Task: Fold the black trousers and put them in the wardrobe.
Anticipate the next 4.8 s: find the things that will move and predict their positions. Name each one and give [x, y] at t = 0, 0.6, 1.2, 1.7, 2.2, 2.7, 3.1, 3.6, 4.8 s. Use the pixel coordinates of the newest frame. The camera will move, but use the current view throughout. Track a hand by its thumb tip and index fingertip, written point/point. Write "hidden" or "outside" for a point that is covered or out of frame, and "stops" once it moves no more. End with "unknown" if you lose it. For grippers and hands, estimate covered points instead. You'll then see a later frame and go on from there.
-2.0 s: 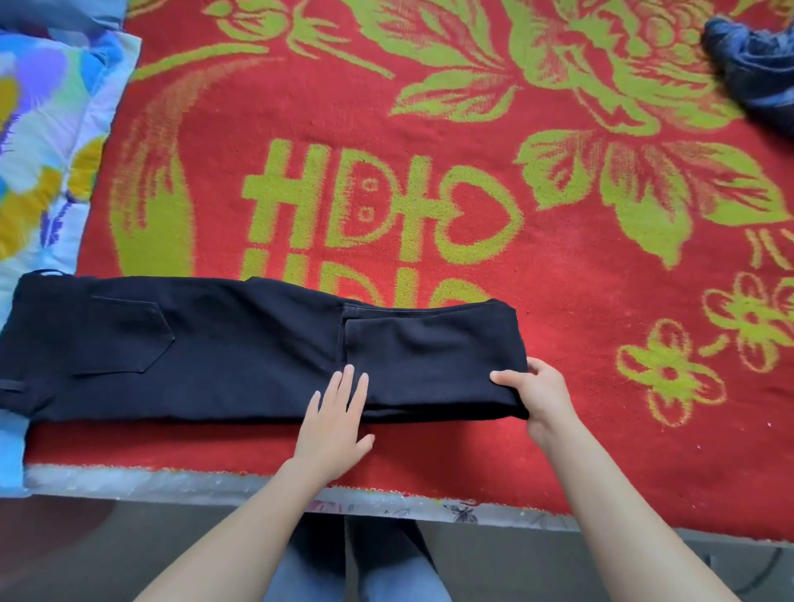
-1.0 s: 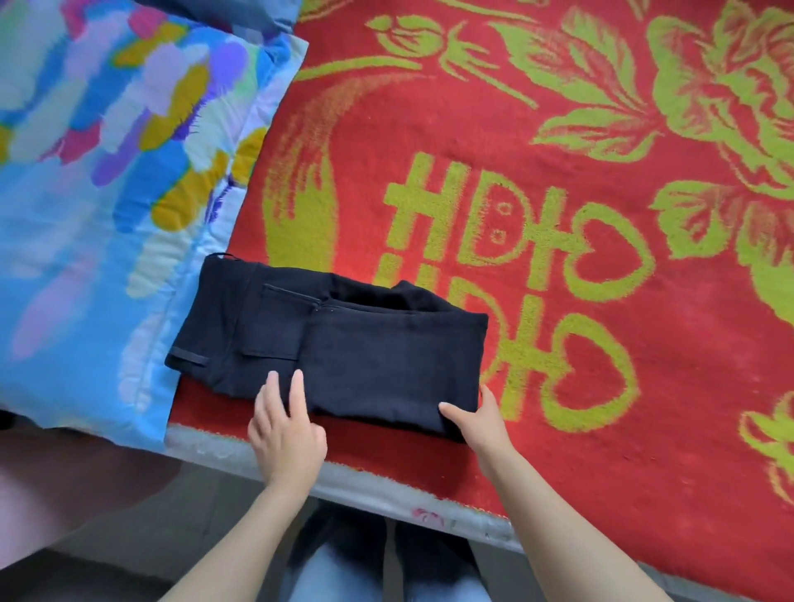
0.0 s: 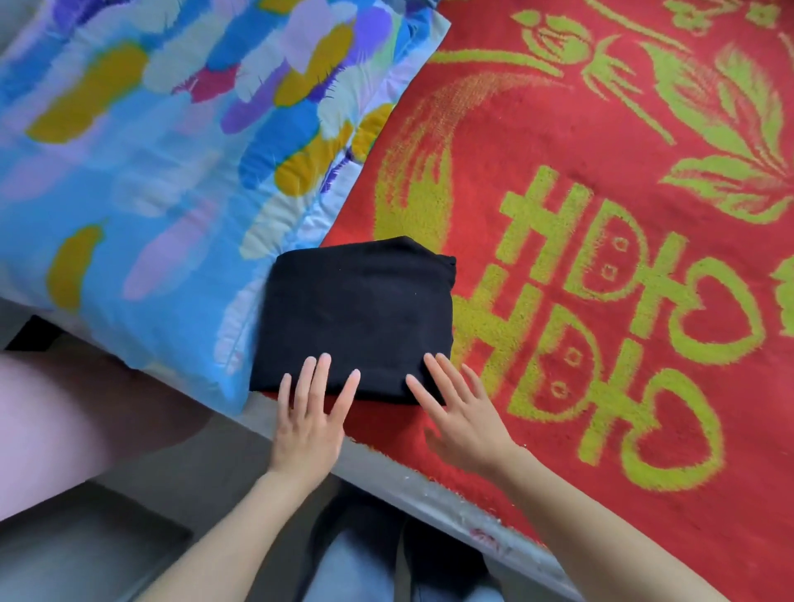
black trousers: [356, 318] [355, 314] [435, 390] outside outside hidden hidden outside outside
left hand: [325, 415]/[345, 363] [326, 406]/[351, 343] [387, 468]/[419, 426] outside outside unknown
right hand: [446, 441]/[421, 388] [442, 424]/[406, 378] [543, 488]/[494, 440] [495, 590]/[423, 562] outside unknown

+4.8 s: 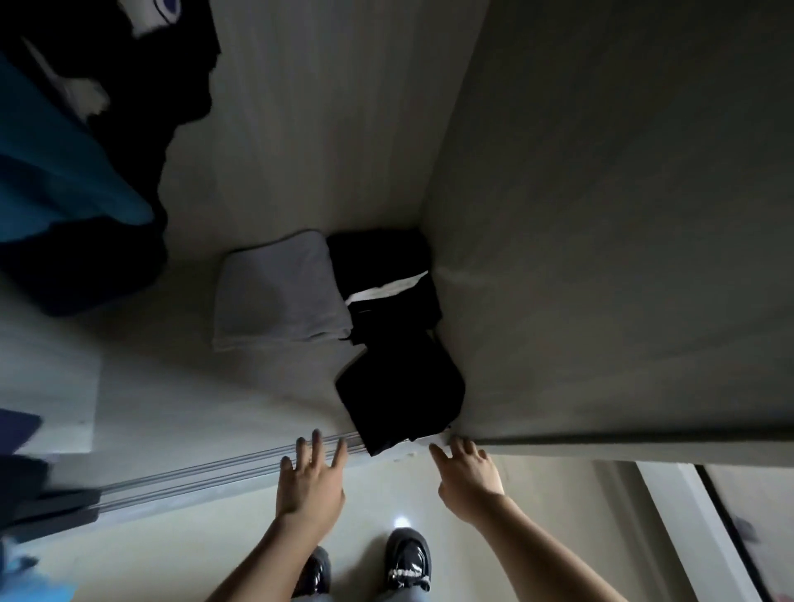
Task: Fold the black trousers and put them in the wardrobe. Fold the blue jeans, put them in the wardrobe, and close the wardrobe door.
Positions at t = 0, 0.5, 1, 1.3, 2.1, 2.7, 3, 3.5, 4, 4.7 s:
black trousers: [401, 391] [395, 393] [383, 367] [385, 368] [385, 368] hidden hidden hidden hidden hidden
left hand: [336, 479]/[342, 429] [380, 425]/[351, 406] [354, 391]/[333, 363] [347, 437]/[326, 410] outside/[491, 525] unknown
right hand: [448, 474]/[430, 436] [418, 396]/[456, 404] [404, 382]/[425, 381] [406, 407]/[414, 413] outside unknown

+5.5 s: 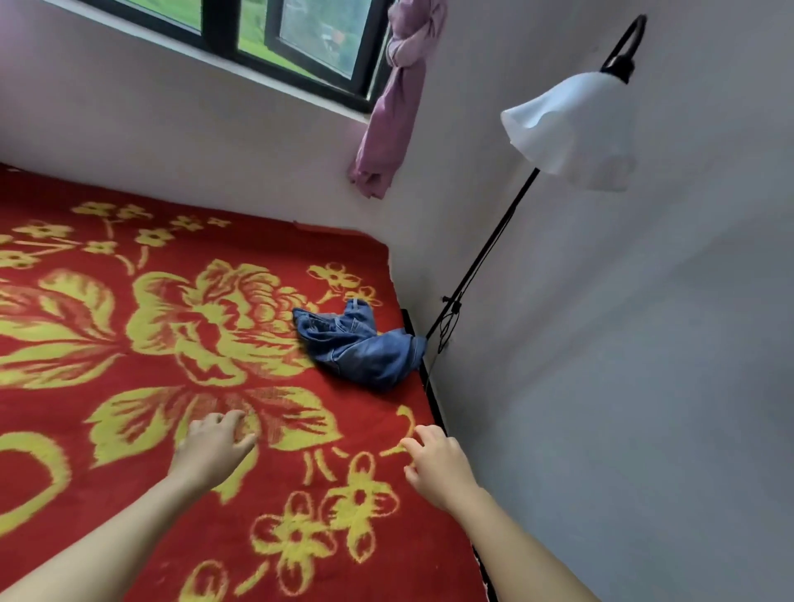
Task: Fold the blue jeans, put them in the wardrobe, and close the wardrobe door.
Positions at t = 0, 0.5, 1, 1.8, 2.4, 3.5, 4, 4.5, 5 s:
blue jeans: [360, 348] [360, 348] [360, 348] [357, 347] [394, 486] [371, 467] [278, 450] [309, 333] [235, 459]
left hand: [256, 429]/[242, 408] [265, 431]/[247, 413] [271, 446]/[239, 397] [267, 452]/[242, 399] [304, 510]/[260, 511] [296, 413]/[322, 386] [113, 354]/[162, 310] outside outside
right hand: [406, 459]/[404, 437] [367, 425]/[362, 409] [345, 366]/[351, 334] [342, 362]/[340, 349] [380, 520]/[379, 504] [418, 395]/[467, 378] [360, 370]/[359, 373] outside/[528, 78] [366, 281]/[367, 301]

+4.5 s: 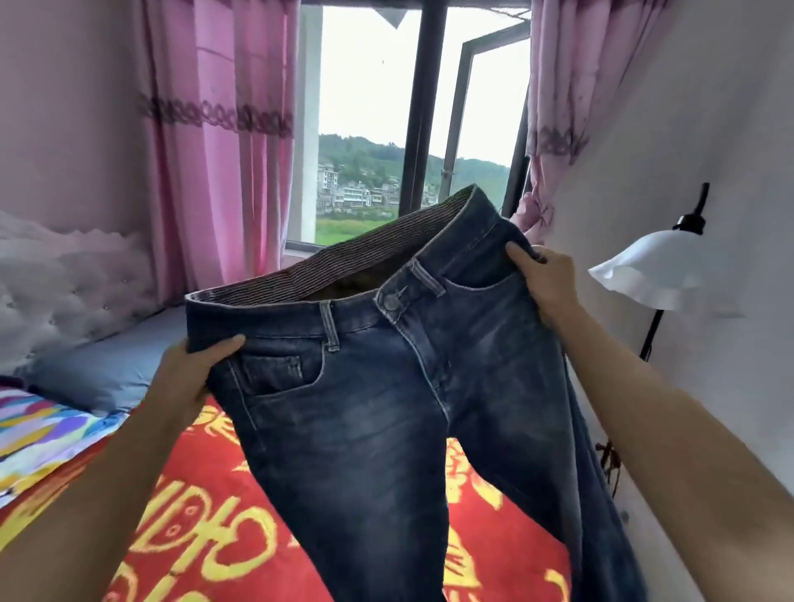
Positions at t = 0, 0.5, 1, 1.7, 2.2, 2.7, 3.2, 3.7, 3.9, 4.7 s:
blue jeans: [416, 410] [374, 517] [224, 517] [54, 562] [54, 562] [108, 594] [167, 548] outside [102, 598] [112, 578]
left hand: [239, 337]/[234, 327] [238, 454]/[234, 449] [22, 473]/[13, 471] outside outside outside outside/[278, 565] outside outside outside
right hand: [505, 243]/[514, 269] [464, 392]/[466, 407] [267, 359]/[272, 372] [97, 525]/[126, 504] outside [313, 585]/[347, 589] [365, 529]/[371, 529] outside outside outside

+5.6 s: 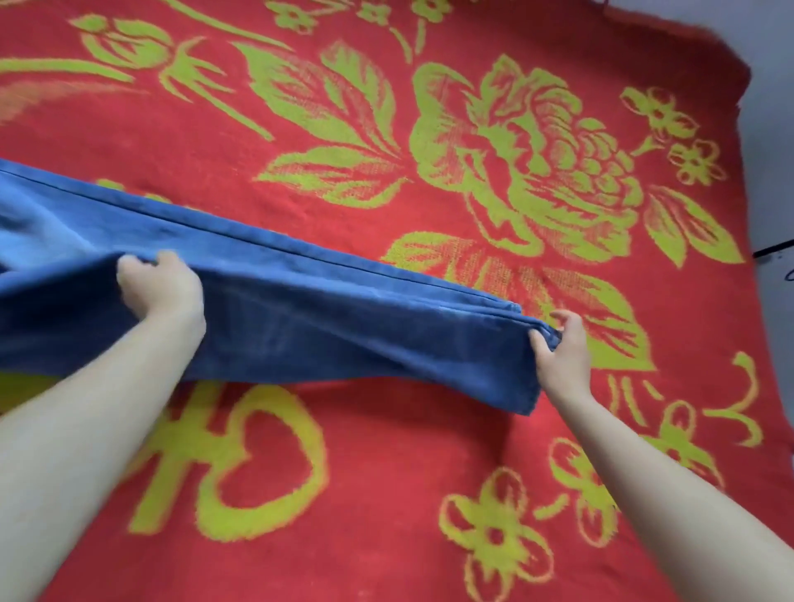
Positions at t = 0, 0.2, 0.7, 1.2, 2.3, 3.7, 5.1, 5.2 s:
blue jeans: [211, 304] [208, 300] [207, 304] [213, 300] [260, 309] [187, 295] [4, 290] [28, 281]
left hand: [156, 256]/[164, 253] [293, 276]/[267, 250] [287, 414]/[293, 366] [259, 351]/[270, 357] [247, 246]/[243, 229] outside outside outside
right hand: [531, 330]/[549, 313] [485, 312]/[516, 284] [486, 329]/[534, 317] [523, 355]/[536, 375] [510, 305]/[510, 276] [136, 430]/[145, 364] [31, 212]/[66, 220] [29, 192]/[67, 189]

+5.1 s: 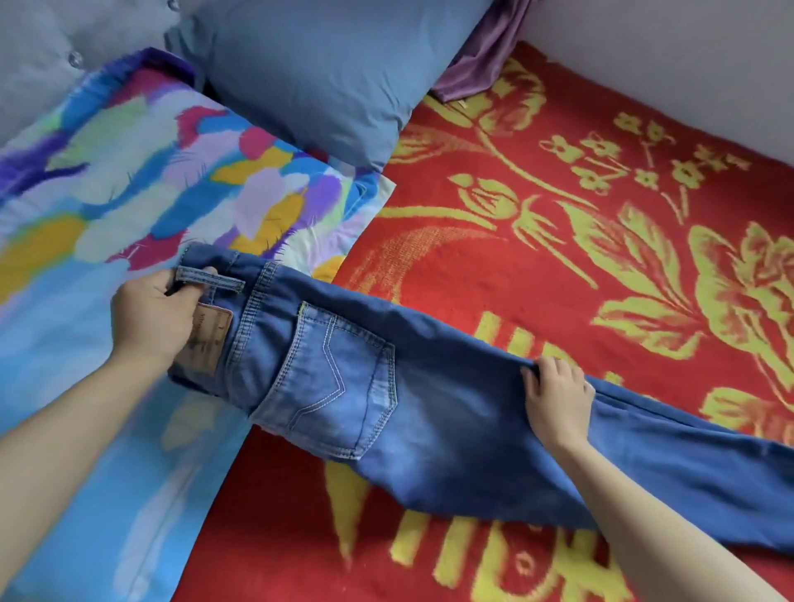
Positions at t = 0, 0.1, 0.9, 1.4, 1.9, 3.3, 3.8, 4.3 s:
blue jeans: [478, 416] [478, 403] [468, 419] [494, 414] [525, 426] [590, 453] [598, 444] [563, 434]
left hand: [196, 280]/[194, 299] [212, 253]/[216, 265] [374, 373]/[366, 339] [499, 421]/[497, 372] [601, 467]/[608, 422] [647, 406]/[639, 391] [644, 398]/[644, 364] [637, 519]/[601, 493]
right hand: [532, 367]/[539, 371] [531, 350]/[539, 345] [608, 422]/[596, 398] [637, 382]/[641, 372] [784, 508]/outside outside outside outside

